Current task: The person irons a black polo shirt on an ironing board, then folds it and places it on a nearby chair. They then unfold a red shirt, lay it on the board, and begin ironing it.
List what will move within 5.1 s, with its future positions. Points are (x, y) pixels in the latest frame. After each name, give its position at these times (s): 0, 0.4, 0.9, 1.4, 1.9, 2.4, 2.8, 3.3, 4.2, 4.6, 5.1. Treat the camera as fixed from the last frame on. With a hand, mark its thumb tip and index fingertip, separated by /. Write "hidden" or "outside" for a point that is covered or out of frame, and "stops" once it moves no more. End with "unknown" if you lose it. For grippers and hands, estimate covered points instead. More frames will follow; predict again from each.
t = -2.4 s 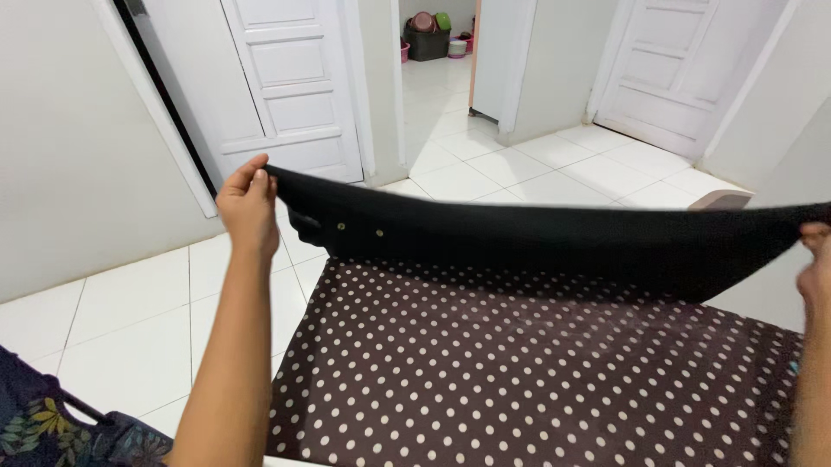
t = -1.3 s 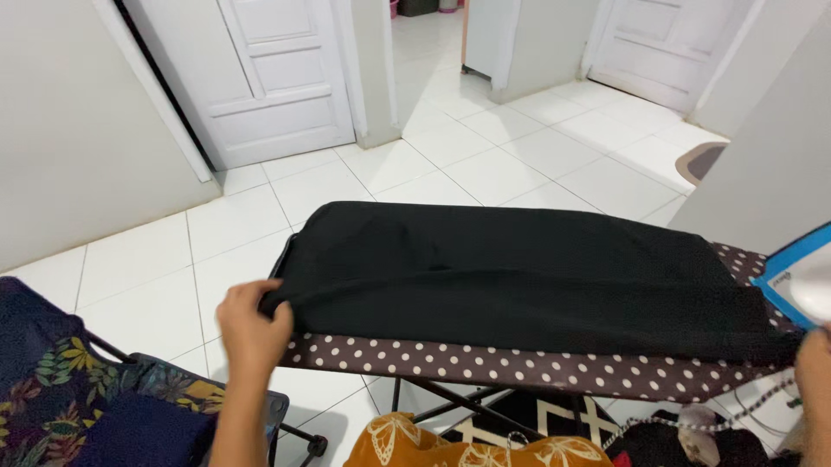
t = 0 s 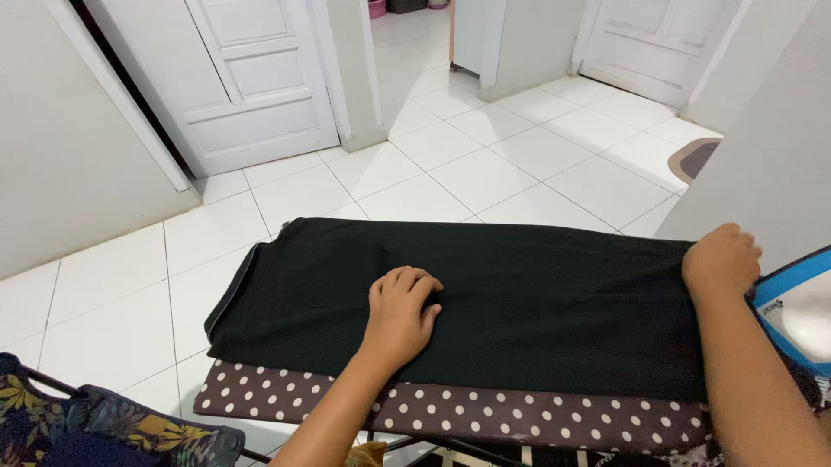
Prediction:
black polo shirt: (480, 305) (486, 306) (482, 312) (458, 305) (446, 311) (444, 304) (458, 304) (490, 306) (491, 311) (493, 310) (499, 310)
left hand: (435, 306)/(437, 291) (354, 322)/(333, 281) (246, 339)/(223, 340) (212, 351)/(210, 361) (264, 314)/(265, 311) (347, 290)/(339, 264) (334, 272)/(323, 255) (437, 353)/(436, 319) (436, 398)/(435, 390) (429, 393)/(429, 394) (550, 405)/(542, 345)
right hand: (707, 239)/(723, 237) (657, 349)/(677, 304) (607, 354)/(620, 321) (618, 348)/(636, 315) (525, 288)/(533, 265) (419, 256)/(423, 249) (413, 252)/(421, 243) (625, 334)/(637, 293) outside outside (635, 356)/(630, 319)

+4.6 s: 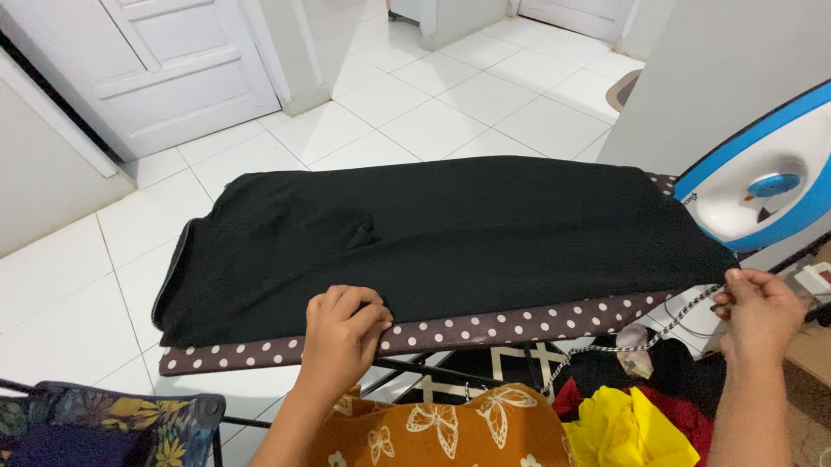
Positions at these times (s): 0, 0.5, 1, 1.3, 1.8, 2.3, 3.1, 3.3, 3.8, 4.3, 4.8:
black polo shirt: (441, 244) (446, 242) (430, 245) (407, 248) (376, 245) (367, 242) (433, 246) (437, 252) (422, 251) (424, 242) (421, 241)
left hand: (387, 320)/(386, 320) (494, 311)/(485, 263) (299, 331)/(284, 287) (261, 337)/(243, 302) (200, 327)/(198, 318) (196, 318)/(187, 310) (269, 172)/(252, 181) (273, 168)/(254, 178) (254, 161)/(260, 151) (260, 141)/(261, 132) (225, 217)/(227, 217)
right hand: (729, 276)/(732, 276) (566, 265)/(561, 234) (585, 255)/(594, 219) (429, 211)/(428, 185) (308, 212)/(293, 201) (383, 297)/(369, 291) (461, 161)/(467, 163) (464, 165)/(475, 178) (463, 176)/(470, 185) (470, 147)/(472, 143) (516, 214)/(507, 202)

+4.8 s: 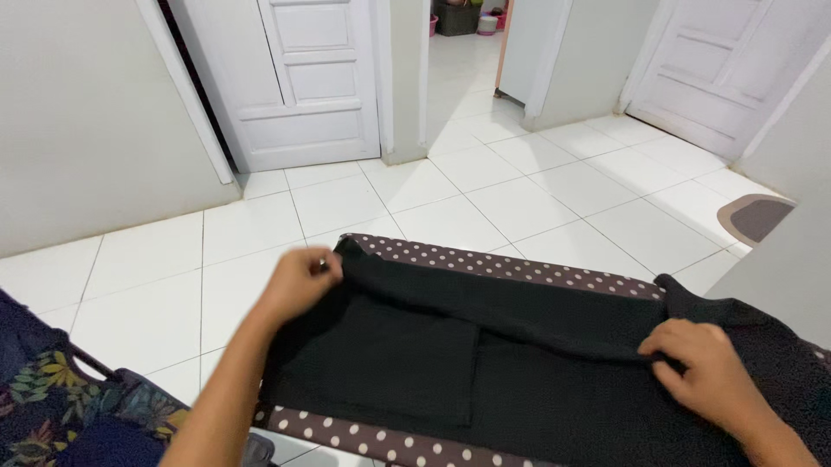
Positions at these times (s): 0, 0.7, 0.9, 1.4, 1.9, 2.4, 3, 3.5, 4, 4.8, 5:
black polo shirt: (532, 361) (548, 379) (535, 378) (542, 374) (530, 379) (537, 379) (522, 375) (526, 384) (536, 376) (552, 379) (548, 379)
left hand: (335, 276)/(337, 276) (329, 321)/(328, 310) (342, 311)/(329, 291) (339, 323)/(336, 306) (604, 428)/(605, 375) (604, 417)/(618, 389) (348, 319)/(337, 305) (329, 330)/(329, 319) (331, 244)/(308, 230) (482, 368)/(503, 351) (477, 347)/(489, 344)
right hand: (652, 359)/(643, 342) outside (817, 419)/(815, 406) outside (814, 315)/(822, 304) (727, 302)/(745, 276) (431, 313)/(439, 296) (468, 350)/(459, 327) (489, 328)/(487, 318) (796, 409)/(781, 375) outside/(826, 386)

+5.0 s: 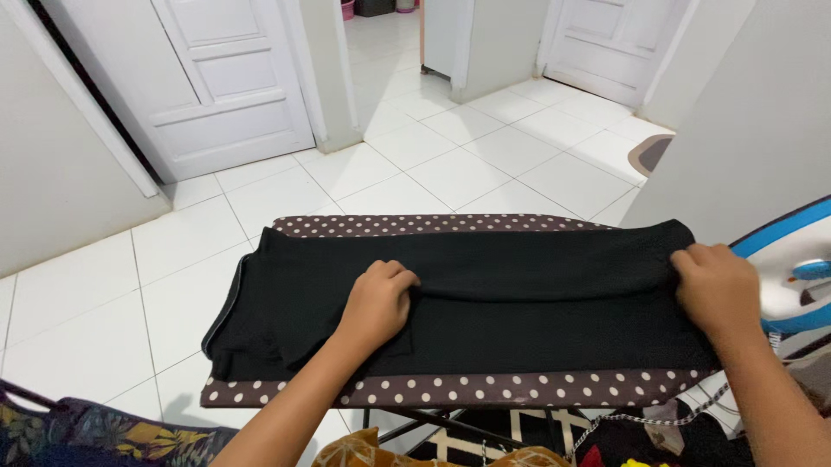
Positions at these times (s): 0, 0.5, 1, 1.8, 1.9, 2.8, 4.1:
black polo shirt: (474, 305) (474, 302) (469, 307) (445, 319) (442, 321) (464, 298) (473, 305)
left hand: (405, 287)/(416, 283) (409, 290)/(404, 276) (271, 272)/(257, 245) (317, 365)/(313, 346) (318, 365)/(313, 347) (282, 240)/(291, 247) (408, 306)/(398, 268)
right hand: (686, 273)/(679, 263) (601, 250)/(615, 222) (595, 258)/(615, 231) (423, 300)/(395, 293) (412, 311)/(378, 296) (394, 240)/(411, 243) (673, 297)/(724, 315)

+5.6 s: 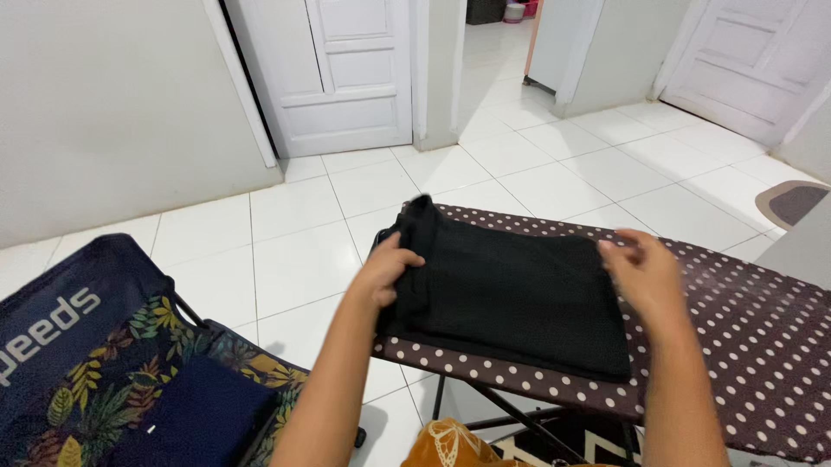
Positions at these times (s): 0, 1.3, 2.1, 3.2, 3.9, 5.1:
black polo shirt: (506, 292) (637, 343) (621, 336) (628, 336) (628, 337) (553, 297)
left hand: (419, 262)/(423, 238) (515, 313)/(530, 282) (581, 282)/(562, 251) (630, 348)/(617, 303) (574, 247)/(594, 230) (519, 281)/(519, 230)
right hand: (601, 248)/(617, 236) (773, 290)/(768, 297) (735, 289)/(726, 296) (671, 348)/(687, 313) (760, 372)/(795, 325) (573, 285)/(581, 252)

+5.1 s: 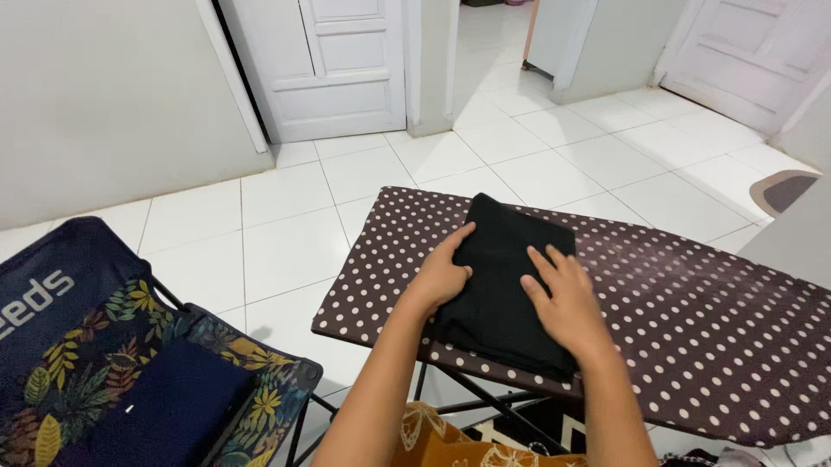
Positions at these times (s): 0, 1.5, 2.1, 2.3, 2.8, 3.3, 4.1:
black polo shirt: (506, 285) (496, 264) (571, 335) (568, 337) (570, 336) (584, 344) (201, 410)
left hand: (473, 270)/(475, 221) (476, 268)/(517, 250) (451, 264)/(472, 275) (482, 282)/(480, 286) (501, 281)/(482, 283) (501, 293)/(501, 307) (109, 466)/(141, 452)
right hand: (525, 274)/(535, 242) (573, 308)/(612, 276) (653, 314)/(679, 283) (668, 311)/(666, 315) (663, 311)/(672, 321) (661, 334)/(656, 347) (254, 331)/(257, 336)

